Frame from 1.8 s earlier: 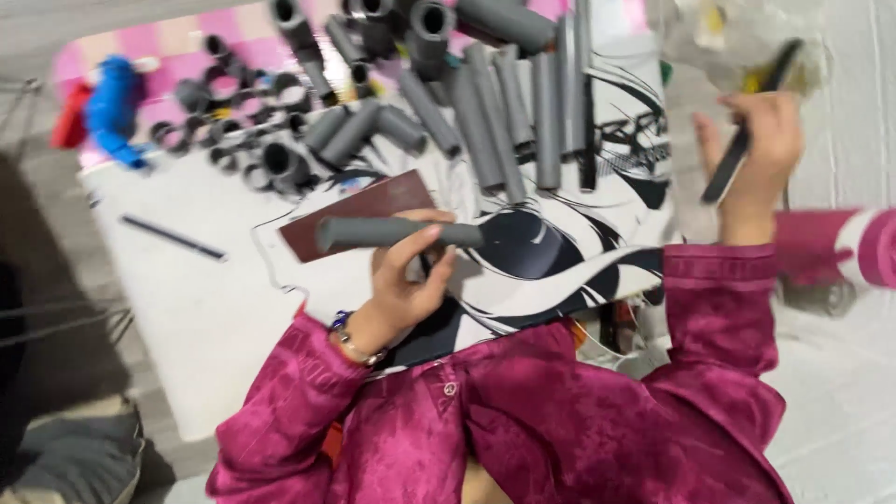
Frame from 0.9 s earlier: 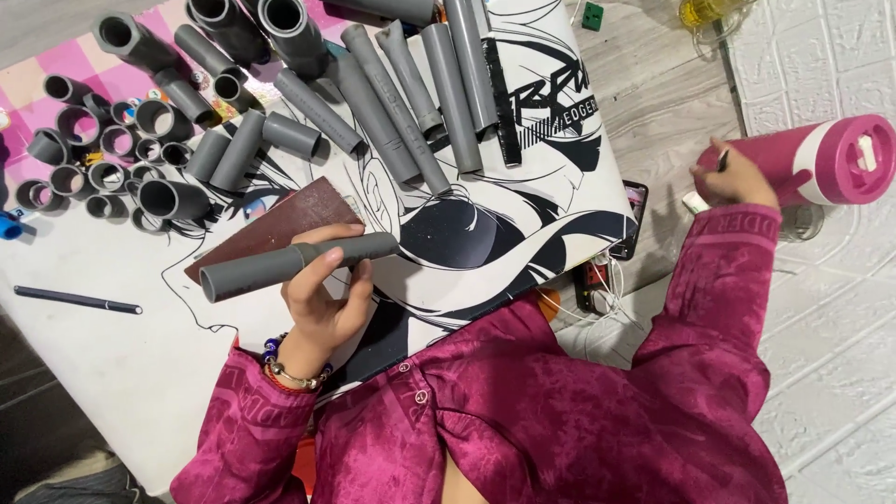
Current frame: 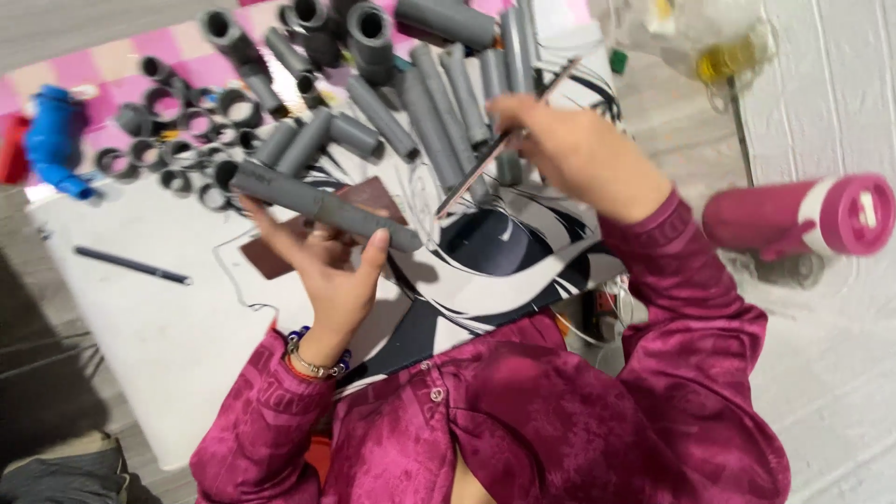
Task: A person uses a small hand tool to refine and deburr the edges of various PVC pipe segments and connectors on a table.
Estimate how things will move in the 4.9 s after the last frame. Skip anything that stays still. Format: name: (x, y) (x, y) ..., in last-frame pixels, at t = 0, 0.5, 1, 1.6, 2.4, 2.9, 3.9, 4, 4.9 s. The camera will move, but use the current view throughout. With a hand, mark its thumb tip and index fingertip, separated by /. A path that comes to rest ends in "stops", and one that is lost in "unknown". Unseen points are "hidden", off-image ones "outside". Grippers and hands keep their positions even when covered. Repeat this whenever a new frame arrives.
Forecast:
long black nail file: (507, 137) (421, 203) (412, 210) (439, 184) (444, 168) (434, 176) (431, 189) (439, 171) (424, 193)
left hand: (378, 238)/(251, 202) (343, 228)/(316, 185) (364, 237)/(340, 206) (364, 230)/(343, 203) (361, 234)/(337, 206) (359, 232)/(335, 209) (367, 232)/(343, 206) (364, 232)/(340, 209) (367, 230)/(341, 200)
right hand: (515, 140)/(496, 106) (416, 218)/(413, 198) (403, 226)/(406, 202) (429, 203)/(436, 163) (431, 187)/(429, 144) (423, 195)/(418, 154) (423, 212)/(419, 169) (428, 197)/(425, 147) (423, 191)/(417, 177)

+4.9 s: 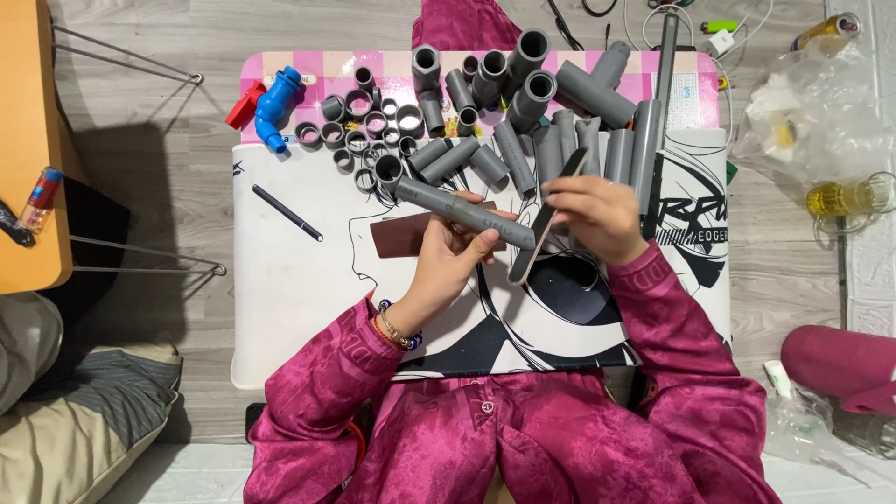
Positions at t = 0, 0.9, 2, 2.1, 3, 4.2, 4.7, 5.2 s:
gray PVC pipe with a joint: (465, 213) (465, 214) (463, 217) (463, 218) (456, 207) (483, 244) hidden hidden
long black nail file: (547, 214) (554, 209) (520, 254) (529, 243) (557, 229) (609, 242) (794, 69) outside
left hand: (493, 229)/(478, 200) (495, 231)/(478, 205) (496, 234)/(478, 206) (496, 234)/(479, 207) (494, 229)/(479, 193) (488, 264)/(496, 227) unknown
right hand: (549, 212)/(546, 199) (554, 210)/(556, 192) (521, 250)/(528, 238) (532, 238)/(536, 223) (563, 227)/(563, 202) (619, 228)/(601, 213) outside outside

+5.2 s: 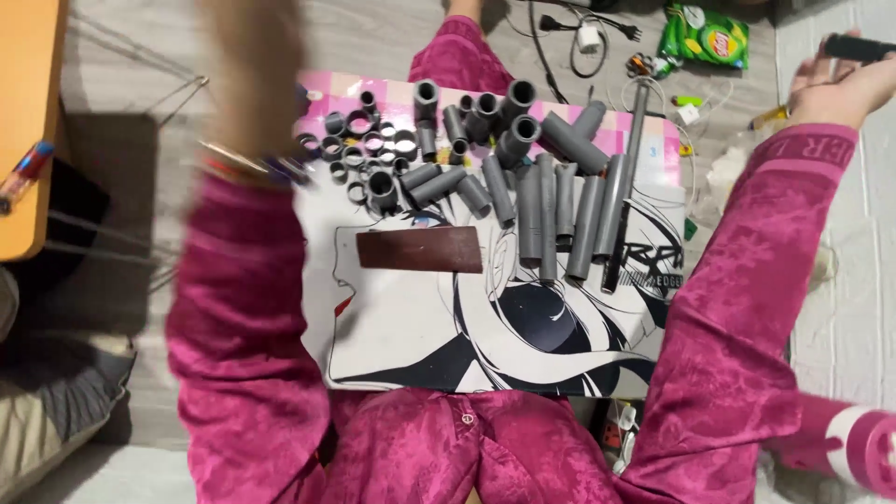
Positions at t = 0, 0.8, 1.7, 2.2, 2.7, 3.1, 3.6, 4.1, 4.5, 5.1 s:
gray PVC pipe with a joint: hidden (380, 188) (439, 238) (437, 231) (435, 217) (441, 226) (446, 228) (445, 227) (412, 202) (420, 211)
long black nail file: (861, 49) (529, 288) (492, 285) (627, 193) (495, 269) (500, 272) (511, 267) (562, 253) (543, 241) (563, 253)
left hand: (336, 7)/(364, 14) (390, 214)/(401, 183) (460, 258)/(464, 231) (451, 244)/(458, 228) (455, 236)/(457, 213) (466, 250)/(464, 224) (466, 251)/(467, 223) (463, 260)/(466, 230) (431, 231)/(432, 189) (432, 238)/(439, 197)
right hand: (891, 61)/(861, 31) (545, 276)/(546, 264) (507, 272)/(516, 268) (615, 213)/(626, 216) (513, 260)/(521, 254) (511, 260)/(521, 250) (517, 258)/(530, 248) (563, 232)/(563, 232) (549, 236)/(561, 239) (567, 259)/(575, 246)

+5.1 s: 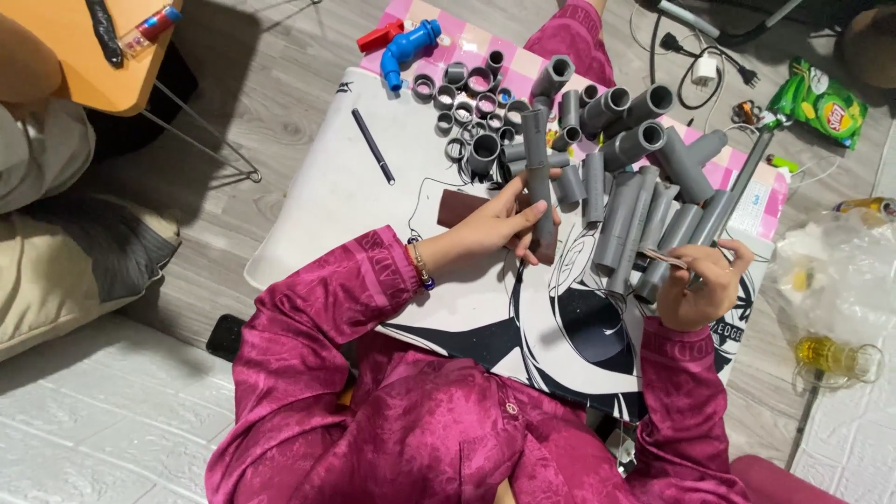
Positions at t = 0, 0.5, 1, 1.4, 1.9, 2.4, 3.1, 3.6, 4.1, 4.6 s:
gray PVC pipe with a joint: (538, 175) (573, 210) (599, 242) (590, 207) (565, 174) (546, 195) (529, 208) (541, 217) (537, 221) (542, 231)
long black nail file: (672, 262) (670, 241) (537, 273) (527, 267) (597, 272) (589, 274) (773, 205) (570, 290) (588, 276) (633, 268)
left hand: (544, 206)/(559, 167) (558, 240)/(574, 196) (576, 274)/(589, 264) (563, 253)/(582, 234) (520, 210)/(566, 200) (556, 244)/(526, 237) (555, 232)/(551, 215) (557, 244)/(562, 197) (553, 247)/(550, 215) (563, 256)/(565, 224)
right hand: (677, 268)/(686, 258) (686, 259)/(692, 255) (589, 272)/(579, 272) (561, 313)/(566, 273) (627, 252)/(628, 246) (616, 265)/(623, 255) (713, 242)/(706, 239) (614, 263)/(616, 257) (634, 254)/(640, 245) (636, 254)/(640, 253)

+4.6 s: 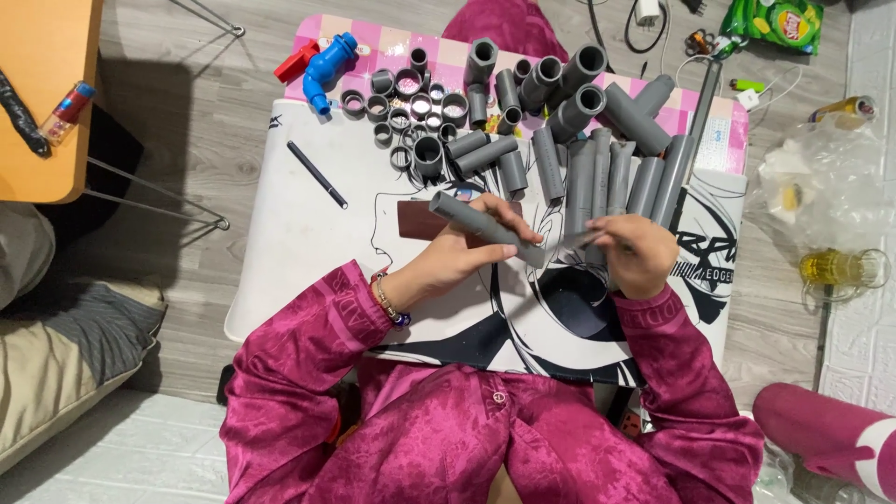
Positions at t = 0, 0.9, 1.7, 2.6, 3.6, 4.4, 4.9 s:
gray PVC pipe with a joint: (487, 228) (498, 248) (491, 228) (492, 217) (483, 212) stops
long black nail file: (591, 241) (527, 248) (500, 222) (495, 220) (488, 211) stops
black smartphone: hidden hidden hidden (686, 403) (842, 293) (895, 190) (886, 190)
left hand: (513, 249)/(508, 217) (525, 267)/(543, 229) (515, 234)/(513, 217) (514, 241)/(509, 220) (505, 233)/(500, 212) stops
right hand: (590, 227)/(595, 225) (551, 258)/(543, 247) (590, 248)/(588, 241) (762, 359)/(762, 372) (856, 310)/(851, 299) outside outside

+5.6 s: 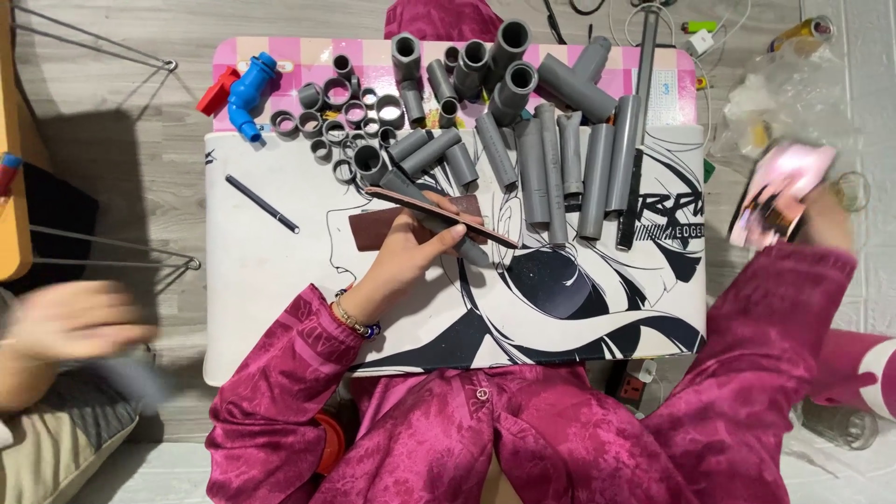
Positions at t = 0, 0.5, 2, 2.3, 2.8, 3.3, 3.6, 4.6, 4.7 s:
gray PVC pipe with a joint: (426, 209) (423, 257) (423, 199) (402, 186) (434, 184) (409, 184) (410, 198) (429, 202) (430, 203)
long black nail file: (442, 216) (430, 256) (503, 225) (818, 38) (632, 137) (490, 213) (501, 222) (498, 239) (509, 226)
black smartphone: (781, 195) (664, 369) hidden hidden hidden hidden hidden hidden hidden
left hand: (458, 233)/(453, 214) (461, 264)/(450, 245) (445, 208)/(442, 176) (430, 194)/(419, 145) (454, 188)/(445, 142) (416, 186)/(393, 146) (424, 206)/(409, 146) (445, 216)/(409, 153) (448, 218)/(413, 156)
right hand: (807, 191)/(790, 193) (764, 304)/(765, 300) (537, 196)/(527, 179) (754, 83)/(738, 72) outside (546, 212)/(553, 231) (546, 203)/(542, 188) (536, 189)/(536, 174) (540, 182)/(542, 171)

